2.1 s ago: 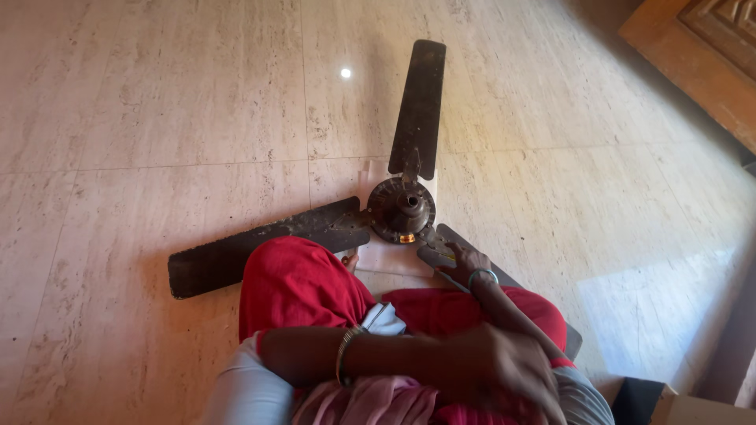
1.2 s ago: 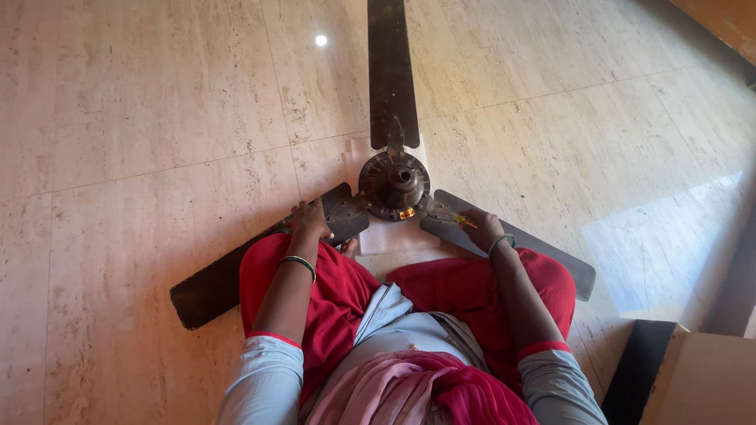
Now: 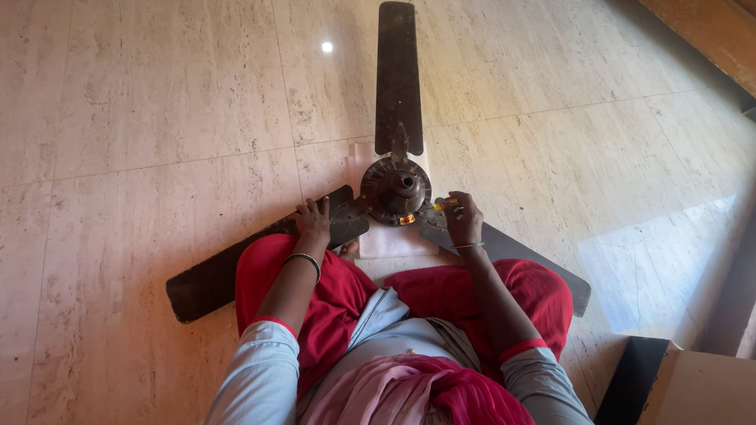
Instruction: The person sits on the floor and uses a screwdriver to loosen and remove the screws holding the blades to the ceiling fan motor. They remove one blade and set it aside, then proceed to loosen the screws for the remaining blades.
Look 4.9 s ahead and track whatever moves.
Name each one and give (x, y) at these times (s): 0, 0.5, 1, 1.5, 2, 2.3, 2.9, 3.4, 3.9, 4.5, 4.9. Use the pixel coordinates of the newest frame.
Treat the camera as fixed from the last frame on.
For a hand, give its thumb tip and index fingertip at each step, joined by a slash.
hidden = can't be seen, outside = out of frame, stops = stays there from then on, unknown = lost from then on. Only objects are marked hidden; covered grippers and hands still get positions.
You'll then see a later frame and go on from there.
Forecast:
left hand: (324, 233)/(324, 195) (323, 241)/(324, 197) (322, 243)/(324, 197) (325, 236)/(326, 195) (324, 241)/(326, 195) (323, 240)/(327, 196) (322, 239)/(328, 196) (323, 240)/(328, 195) (328, 249)/(326, 195) (337, 241)/(316, 195) (331, 211)/(297, 181)
right hand: (444, 204)/(451, 195) (454, 205)/(459, 197) (449, 206)/(451, 199) (438, 193)/(446, 192) (435, 196)/(438, 196) (438, 199)/(439, 197) (438, 207)/(438, 205) (434, 192)/(439, 178) (435, 197)/(445, 189) (450, 205)/(458, 195) (450, 205)/(453, 195)

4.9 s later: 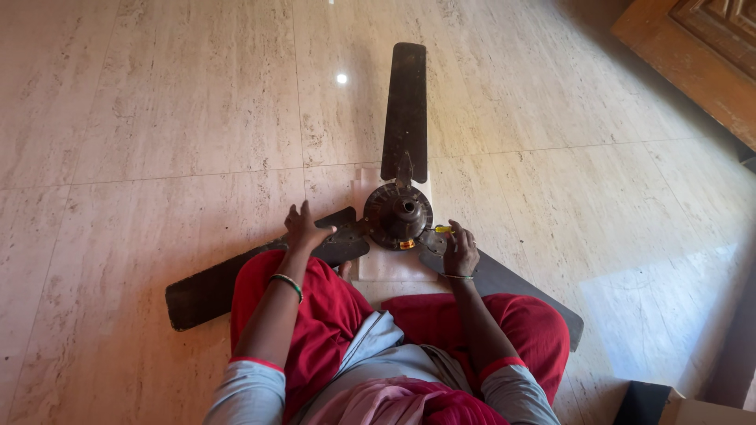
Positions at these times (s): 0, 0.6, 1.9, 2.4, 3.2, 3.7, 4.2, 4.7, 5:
left hand: (332, 231)/(301, 201) (333, 261)/(339, 238) (331, 246)/(338, 213) (332, 251)/(340, 216) (333, 255)/(340, 216) (333, 256)/(339, 216) (333, 253)/(339, 215) stops
right hand: (449, 232)/(452, 222) (450, 230)/(455, 232) (451, 227)/(453, 222) (444, 232)/(451, 228) (438, 234)/(448, 232) (432, 235)/(446, 237) (437, 228)/(439, 221) (441, 232)/(446, 224) (435, 236)/(442, 229)

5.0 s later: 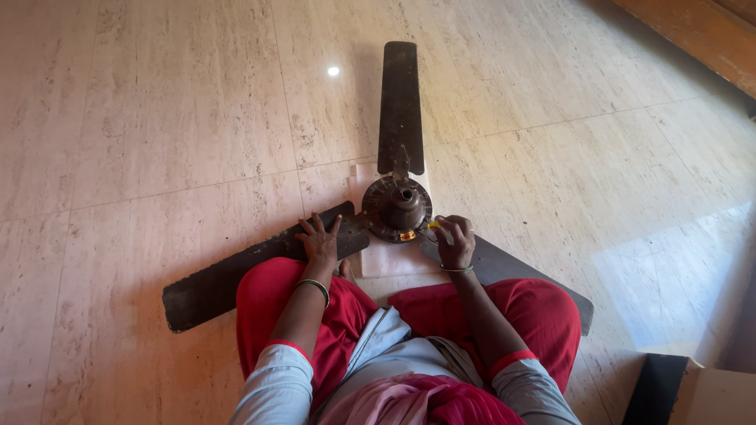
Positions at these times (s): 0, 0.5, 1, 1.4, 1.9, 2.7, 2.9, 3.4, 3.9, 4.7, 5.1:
yellow-handled screwdriver: (432, 224) (431, 224) (431, 226) (432, 226) (431, 226) (432, 227) (436, 222) (458, 229) (466, 251) stops
right hand: (434, 226)/(440, 218) (440, 224)/(439, 218) (434, 227)/(437, 223) (441, 226)/(439, 220) (439, 225)/(437, 221) (439, 226)/(441, 221) (444, 223)/(444, 217) (467, 217)/(464, 212) (422, 230)/(424, 227) (435, 235)/(429, 222) (423, 234)/(425, 230)

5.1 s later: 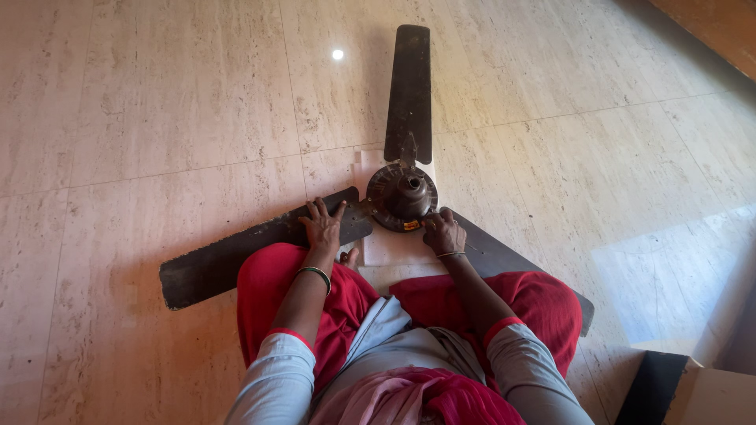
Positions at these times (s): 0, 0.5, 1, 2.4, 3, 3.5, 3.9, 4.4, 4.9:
yellow-handled screwdriver: (471, 247) (468, 243) hidden (450, 205) stops
small dark screw: (424, 222) (424, 222) (429, 224) (393, 248) stops
left hand: (335, 240)/(343, 199) (338, 240)/(343, 200) (338, 241)/(344, 201) (340, 248)/(345, 203) (341, 248)/(346, 204) (342, 247)/(347, 204) (343, 246)/(347, 204) (346, 263)/(348, 206) (345, 261)/(348, 206)
right hand: (426, 225)/(427, 221) (432, 231)/(422, 223) (430, 222)/(432, 218) (457, 191)/(458, 188) (453, 190)/(450, 185) (450, 191)/(449, 186) (451, 192)/(448, 188) (451, 193)/(448, 181) (456, 195)/(453, 183)

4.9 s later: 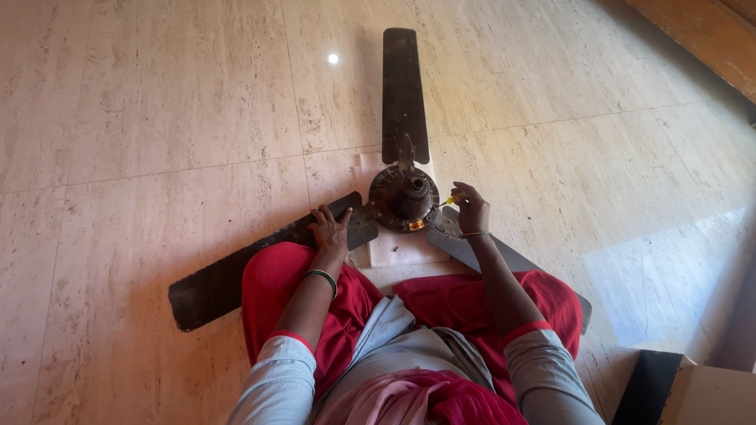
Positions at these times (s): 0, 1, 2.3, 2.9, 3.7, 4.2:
left hand: (345, 260)/(349, 205) (342, 238)/(349, 205) (342, 242)/(348, 204) (343, 236)/(349, 204) (344, 243)/(351, 206) (341, 237)/(351, 205)
right hand: (458, 196)/(456, 184) (447, 193)/(447, 188) (449, 192)/(451, 186) (448, 197)/(454, 187) (468, 183)/(468, 179) (436, 210)/(443, 213)

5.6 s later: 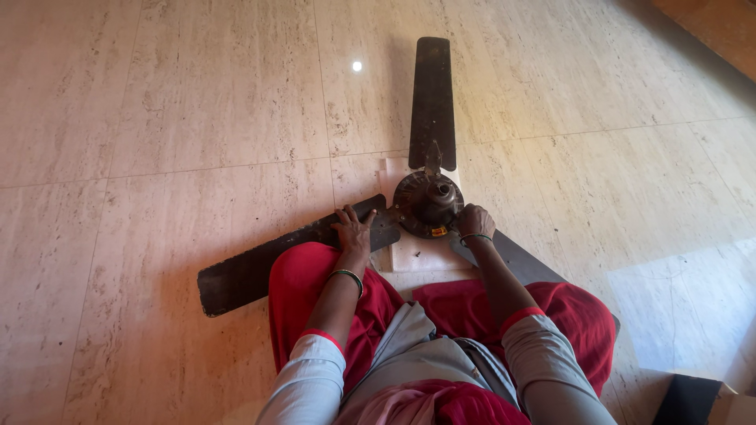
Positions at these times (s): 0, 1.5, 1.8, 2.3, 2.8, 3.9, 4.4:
small dark screw: (457, 214) (456, 209) (457, 209) (457, 212) (458, 211) (420, 255) (413, 254)
left hand: (365, 239)/(373, 206) (366, 248)/(374, 204) (367, 263)/(373, 206) (365, 250)/(373, 207) (365, 245)/(373, 205) (360, 234)/(371, 200) (357, 256)/(367, 204)
right hand: (461, 212)/(463, 212) (455, 217)/(457, 215) (459, 211)/(461, 211) (457, 214)/(465, 213) (457, 214)/(465, 213) (421, 257)/(420, 255) (427, 247)/(431, 243)

